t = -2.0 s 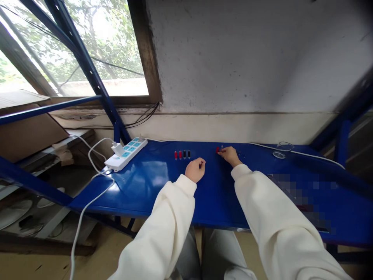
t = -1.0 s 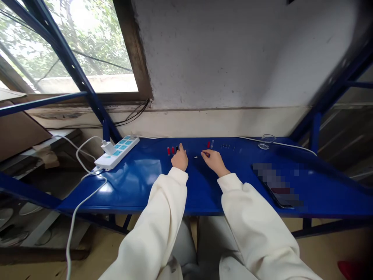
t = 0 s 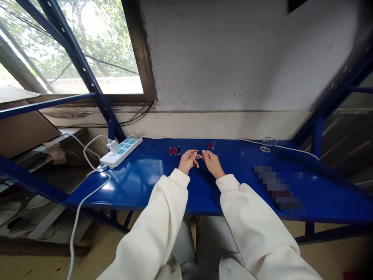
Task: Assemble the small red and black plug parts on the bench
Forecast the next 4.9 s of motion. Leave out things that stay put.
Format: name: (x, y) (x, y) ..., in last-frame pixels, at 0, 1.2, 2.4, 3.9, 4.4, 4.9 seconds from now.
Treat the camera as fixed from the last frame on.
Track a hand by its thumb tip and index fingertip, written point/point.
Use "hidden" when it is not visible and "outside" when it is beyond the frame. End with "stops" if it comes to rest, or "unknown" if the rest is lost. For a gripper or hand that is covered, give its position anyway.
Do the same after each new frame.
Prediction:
small black plug body: (199, 152) (197, 152) (194, 155) (209, 148) stops
left hand: (197, 151)/(198, 152) (193, 149)/(194, 151) (199, 156)/(196, 155) (210, 150)/(209, 151) (211, 150)/(209, 150) (205, 151)/(203, 145)
right hand: (204, 152)/(205, 160) (203, 154)/(200, 153) (216, 154)/(217, 155) (213, 152)/(214, 152) stops

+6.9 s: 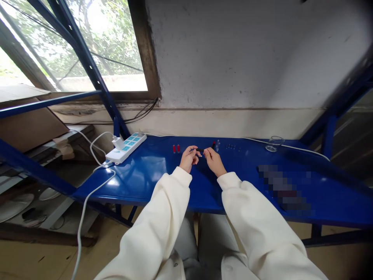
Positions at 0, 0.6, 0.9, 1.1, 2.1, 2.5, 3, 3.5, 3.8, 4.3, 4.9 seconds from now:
small black plug body: (199, 150) (198, 150) (197, 150) (197, 150) (191, 150) (193, 149) (195, 151) (206, 150) (212, 148) stops
small clear plug cap: hidden hidden hidden (201, 151) (200, 152) (216, 150) (217, 150) (218, 150) (218, 149) (217, 150) (219, 147)
left hand: (197, 148)/(196, 148) (196, 148)/(195, 148) (196, 148)/(196, 149) (197, 149)/(197, 148) (196, 147)/(193, 149) (198, 149)/(195, 150) (200, 151)/(198, 151) (210, 153)/(208, 152) (213, 150)/(212, 149) (213, 152)/(211, 152) (197, 150)/(194, 141)
right hand: (206, 151)/(204, 155) (206, 152)/(203, 150) (204, 152)/(202, 152) (204, 153)/(202, 153) (203, 155)/(201, 154) (216, 155)/(216, 155) (217, 153)/(219, 155) (217, 152)/(218, 154) (217, 152)/(218, 153) (217, 153)/(219, 154) (218, 153)/(221, 157)

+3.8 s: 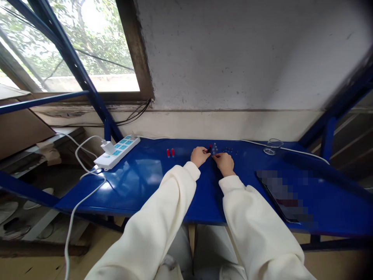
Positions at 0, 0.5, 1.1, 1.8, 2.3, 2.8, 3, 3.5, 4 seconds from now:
small red plug body: (173, 152) (173, 152) (173, 152) (185, 154) (195, 155) (193, 155) (193, 155) (193, 154) (188, 153)
left hand: (210, 154)/(208, 153) (209, 156)/(208, 155) (193, 154)/(190, 144) (178, 155)/(180, 152) (192, 151)/(196, 152) (191, 152)/(193, 152) (190, 151)/(193, 152) (196, 154)/(196, 154) (192, 151)/(190, 154)
right hand: (214, 156)/(215, 157) (214, 157)/(216, 157) (215, 157)/(217, 161) (204, 157)/(206, 162) (204, 154)/(202, 162) (201, 156)/(201, 157) (200, 157)/(200, 154) (200, 158)/(198, 155) (206, 160)/(206, 159)

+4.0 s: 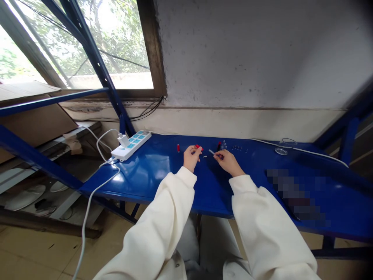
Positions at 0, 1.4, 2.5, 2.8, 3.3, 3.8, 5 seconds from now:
small red plug body: (199, 148) (218, 151) stops
small red plug body: (178, 149) (178, 149) (178, 147) (181, 147) (202, 152) stops
small clear plug cap: (212, 152) (224, 154) stops
left hand: (202, 147)/(199, 149) (218, 154)/(217, 155) (184, 147)/(169, 142) (183, 144)/(180, 144) (199, 150)/(200, 147) stops
right hand: (215, 156)/(214, 156) (224, 157)/(225, 157) (214, 155)/(220, 165) (211, 156)/(216, 165) (208, 156)/(206, 159) (208, 155)/(207, 156) (207, 156)/(205, 153)

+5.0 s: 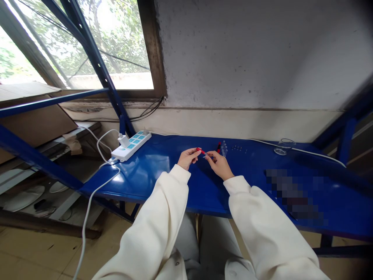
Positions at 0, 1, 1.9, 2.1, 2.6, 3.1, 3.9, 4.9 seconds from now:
small red plug body: (200, 151) (216, 154) (218, 155) (217, 156) (212, 152) (213, 153) (216, 156) (209, 153)
small clear plug cap: (206, 155) (225, 158) (225, 158) (225, 158) (217, 157) (216, 158) hidden hidden
left hand: (201, 151)/(201, 149) (220, 157)/(218, 156) (217, 158)/(220, 152) (217, 157)/(218, 155) (208, 152)/(208, 151) (209, 153)/(208, 152) (214, 158)/(218, 151) (211, 156)/(210, 156)
right hand: (207, 157)/(205, 154) (224, 159)/(226, 161) (225, 160)/(226, 160) (225, 160)/(226, 161) (215, 160)/(216, 160) (215, 161)/(216, 161) (215, 160)/(216, 160) (212, 158)/(212, 159)

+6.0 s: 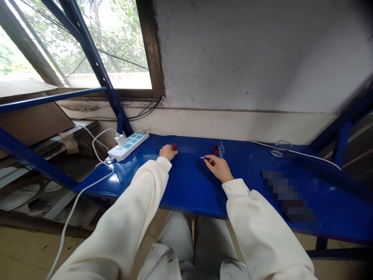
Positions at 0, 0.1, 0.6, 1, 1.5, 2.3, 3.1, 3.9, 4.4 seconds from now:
small red plug body: (216, 153) (216, 153) (216, 153) (215, 153) (215, 153) (209, 152) (212, 156) (210, 156) (181, 144)
small clear plug cap: (222, 153) (222, 153) (222, 153) (222, 155) (221, 155) (214, 156) hidden hidden hidden
left hand: (176, 152)/(174, 153) (176, 152)/(174, 153) (183, 153)/(179, 152) (213, 160)/(216, 148) (214, 155)/(213, 155) (206, 152)/(205, 151) (211, 155)/(211, 154) (208, 154)/(209, 154) (182, 144)/(182, 143)
right hand: (207, 161)/(204, 158) (208, 159)/(206, 157) (225, 159)/(227, 158) (222, 159)/(225, 158) (221, 158)/(223, 158) (214, 160)/(215, 160) (212, 158)/(213, 160) (210, 160)/(211, 160) (208, 159)/(208, 159)

